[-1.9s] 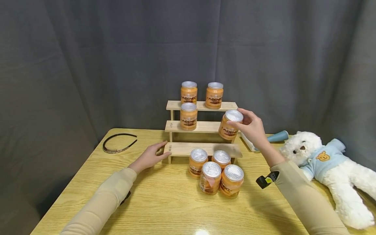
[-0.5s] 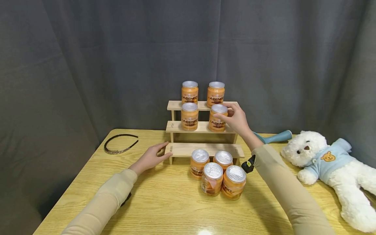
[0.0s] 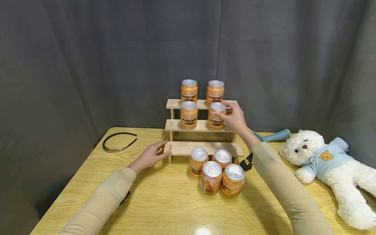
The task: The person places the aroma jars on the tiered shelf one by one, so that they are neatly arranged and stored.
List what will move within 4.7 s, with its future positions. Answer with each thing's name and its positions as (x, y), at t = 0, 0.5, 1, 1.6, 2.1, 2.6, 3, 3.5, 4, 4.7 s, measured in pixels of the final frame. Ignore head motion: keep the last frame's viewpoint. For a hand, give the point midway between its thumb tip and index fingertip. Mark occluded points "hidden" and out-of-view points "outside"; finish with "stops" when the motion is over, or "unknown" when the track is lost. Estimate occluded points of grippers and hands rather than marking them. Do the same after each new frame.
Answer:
orange aroma jar: (232, 181) (232, 181) (232, 181) (232, 181) (232, 181) (234, 181) (236, 180) (235, 181) (237, 180) (241, 163)
right hand: (216, 108) (219, 108) (226, 116) (231, 140) (230, 159) (230, 168) (235, 167) (232, 170) (234, 169) (239, 148)

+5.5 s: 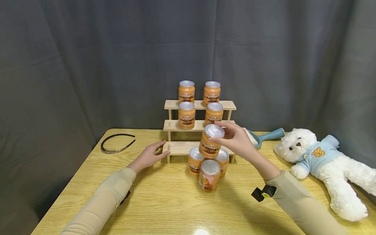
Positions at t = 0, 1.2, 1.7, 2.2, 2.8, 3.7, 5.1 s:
orange aroma jar: (211, 142) (184, 136) (183, 140) stops
right hand: (212, 130) (184, 126) (182, 130) (181, 130) (192, 130) (216, 149) (221, 155)

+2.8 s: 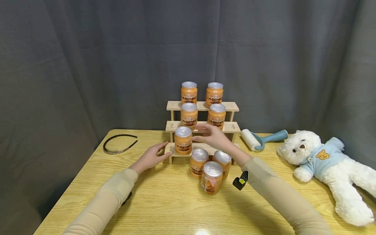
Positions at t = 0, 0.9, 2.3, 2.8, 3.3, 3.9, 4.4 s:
orange aroma jar: (216, 117) (216, 117) (216, 117) (216, 117) (216, 117) (216, 117) (205, 117)
orange aroma jar: (222, 163) (222, 163) (226, 165) (235, 150) (237, 125) (232, 118) (222, 117)
right hand: (194, 131) (218, 151) (224, 157) (234, 138) (237, 114) (232, 107) (221, 108)

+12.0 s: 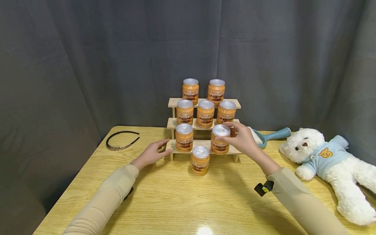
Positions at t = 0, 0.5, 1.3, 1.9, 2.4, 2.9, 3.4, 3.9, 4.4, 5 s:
orange aroma jar: (220, 140) (212, 137) (208, 138) stops
orange aroma jar: (200, 161) (200, 161) (200, 161) (200, 161) (200, 160) (199, 162) (201, 169) (201, 168) (203, 170) (214, 166)
right hand: (218, 130) (210, 127) (207, 129) (206, 136) (199, 150) (199, 152) (202, 155) (199, 159) (201, 161) (211, 157)

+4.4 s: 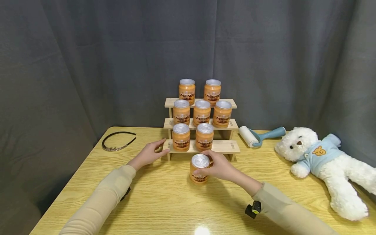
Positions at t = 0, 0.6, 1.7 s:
orange aroma jar: (200, 169) (211, 166) (228, 143)
right hand: (197, 161) (208, 156) (228, 132)

